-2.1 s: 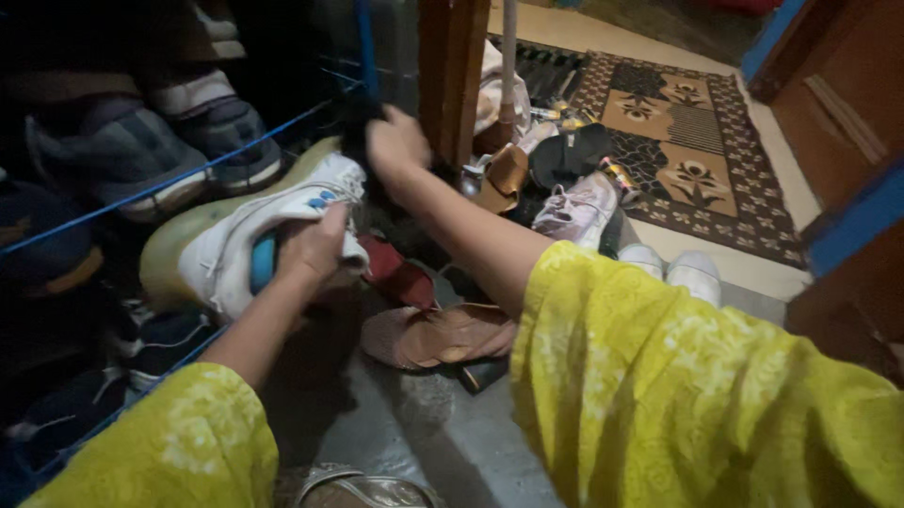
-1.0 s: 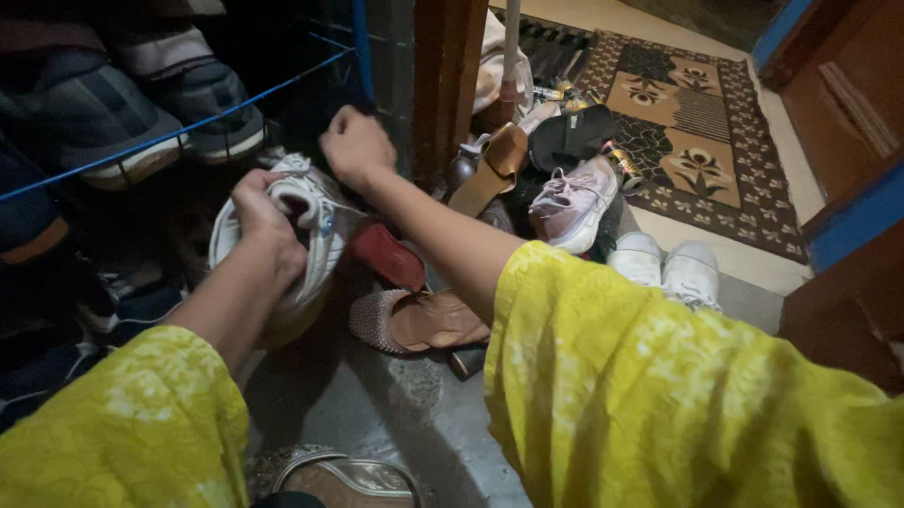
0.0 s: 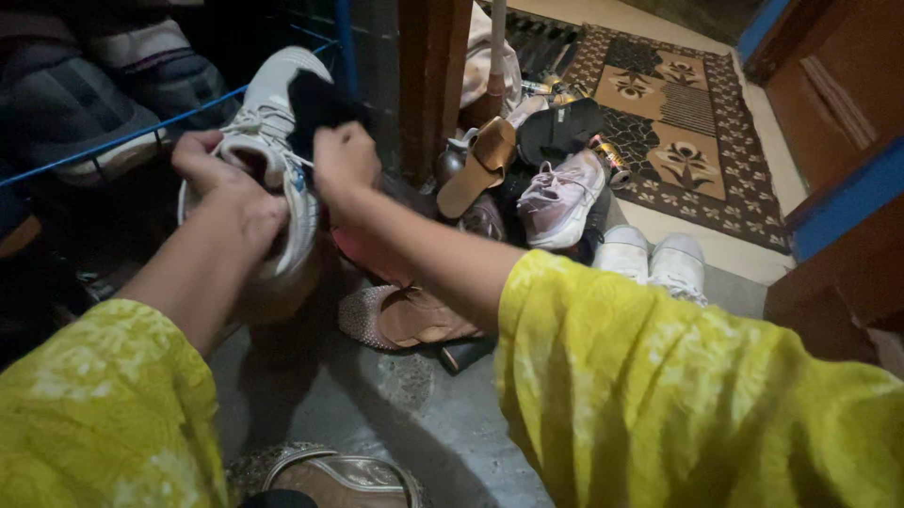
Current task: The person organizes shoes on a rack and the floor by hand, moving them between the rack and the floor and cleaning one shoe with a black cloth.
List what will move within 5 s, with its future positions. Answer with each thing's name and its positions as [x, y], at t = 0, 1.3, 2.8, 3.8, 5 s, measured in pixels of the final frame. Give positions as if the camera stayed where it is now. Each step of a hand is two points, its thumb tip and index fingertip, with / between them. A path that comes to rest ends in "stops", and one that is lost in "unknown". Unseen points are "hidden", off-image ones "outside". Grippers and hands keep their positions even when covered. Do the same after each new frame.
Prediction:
white lace-up sneaker: [268, 169] [297, 141] outside outside hidden
black cloth: [322, 110] [368, 122] [367, 331] stops
left hand: [217, 126]/[253, 114] [237, 104]/[282, 87] outside outside [349, 491]/[345, 432]
right hand: [325, 136]/[327, 141] [358, 134]/[372, 132] [146, 102]/[189, 92] outside [352, 483]/[342, 437]

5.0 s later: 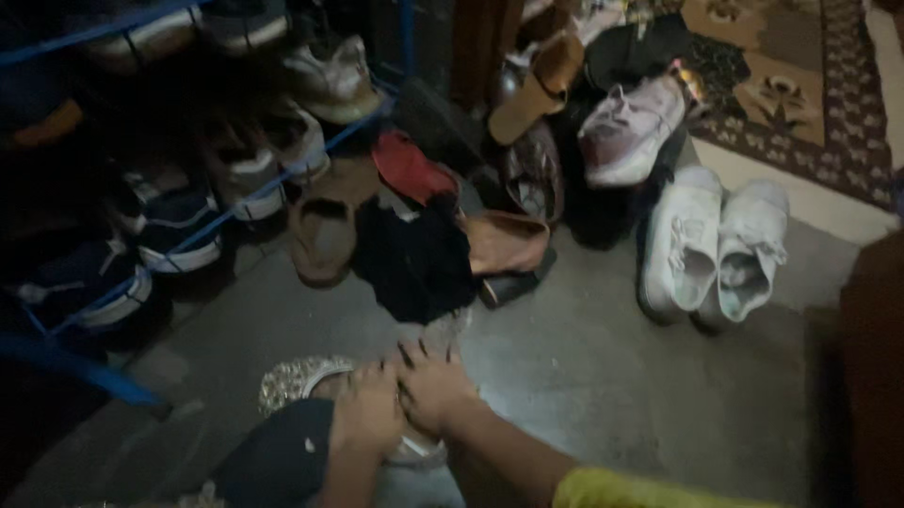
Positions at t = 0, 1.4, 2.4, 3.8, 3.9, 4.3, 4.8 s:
black cloth: [412, 261] [412, 261] [412, 261] [412, 261] [412, 261] [422, 248] [427, 224]
left hand: [396, 404]/[394, 351] [404, 417]/[390, 391] [404, 407]/[388, 383] [436, 316]/[421, 277] [449, 307]/[437, 264] [450, 272]/[428, 230] [404, 210]/[432, 210]
right hand: [400, 397]/[391, 356] [402, 411]/[379, 375] [399, 404]/[385, 370] [475, 324]/[466, 289] [476, 325]/[465, 291] [478, 335]/[469, 301] [428, 274]/[448, 216]

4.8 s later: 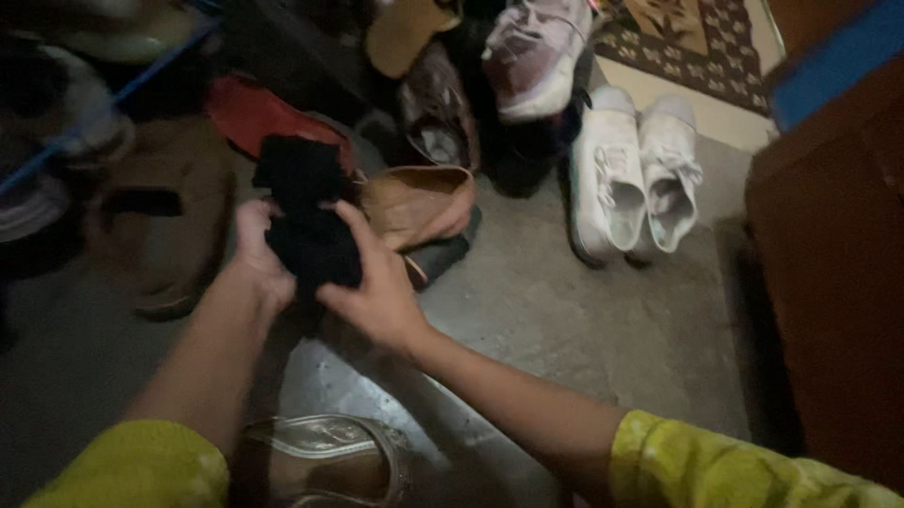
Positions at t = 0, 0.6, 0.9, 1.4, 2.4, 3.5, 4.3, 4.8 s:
black cloth: [308, 219] [133, 154] [173, 147] [272, 154] outside outside outside [123, 97]
brown suede shoe: [158, 212] [158, 212] [158, 212] [148, 210] [183, 154] outside outside outside
left hand: [274, 198]/[316, 192] [82, 168]/[134, 189] [111, 163]/[144, 180] [178, 210]/[161, 232] [116, 107]/[151, 97] outside outside outside
right hand: [324, 291]/[338, 203] [171, 162]/[135, 108] [224, 162]/[204, 110] [310, 164]/[276, 110] outside outside outside [196, 95]/[203, 61]

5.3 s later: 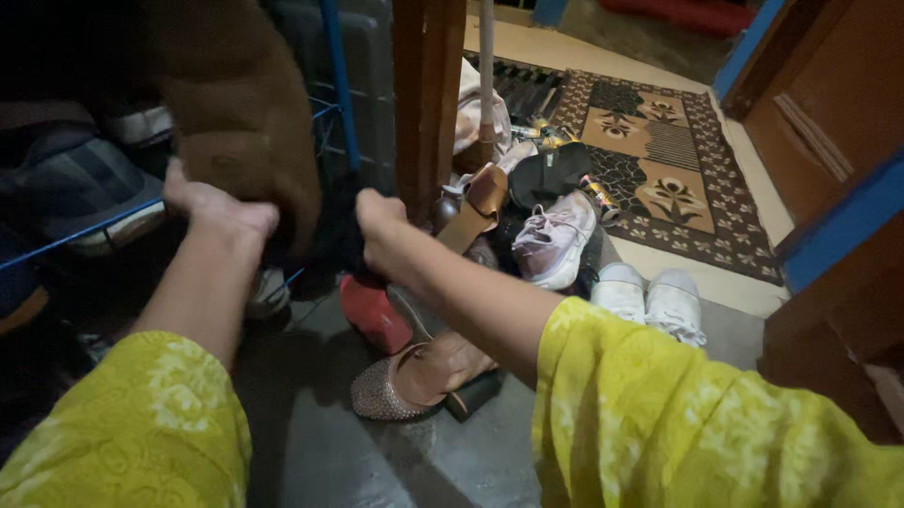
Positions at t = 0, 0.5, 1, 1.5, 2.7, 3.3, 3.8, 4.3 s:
black cloth: [336, 226] [340, 183] [73, 258] [421, 268] [449, 426] [449, 426] hidden hidden
brown suede shoe: [240, 120] [221, 229] [288, 226] [240, 225] [318, 163] [323, 69] [272, 36] [278, 30]
left hand: [175, 154]/[217, 127] [321, 202]/[307, 229] [330, 221]/[324, 243] [326, 219]/[318, 218] [346, 158]/[350, 176] [365, 188]/[345, 132] [314, 100]/[283, 67] [294, 87]/[251, 37]
right hand: [345, 220]/[343, 204] [358, 163]/[356, 136] [147, 206]/[86, 167] [439, 245]/[442, 234] [346, 198]/[361, 217] [337, 87]/[370, 67] [363, 71]/[364, 59] [358, 131]/[359, 115]

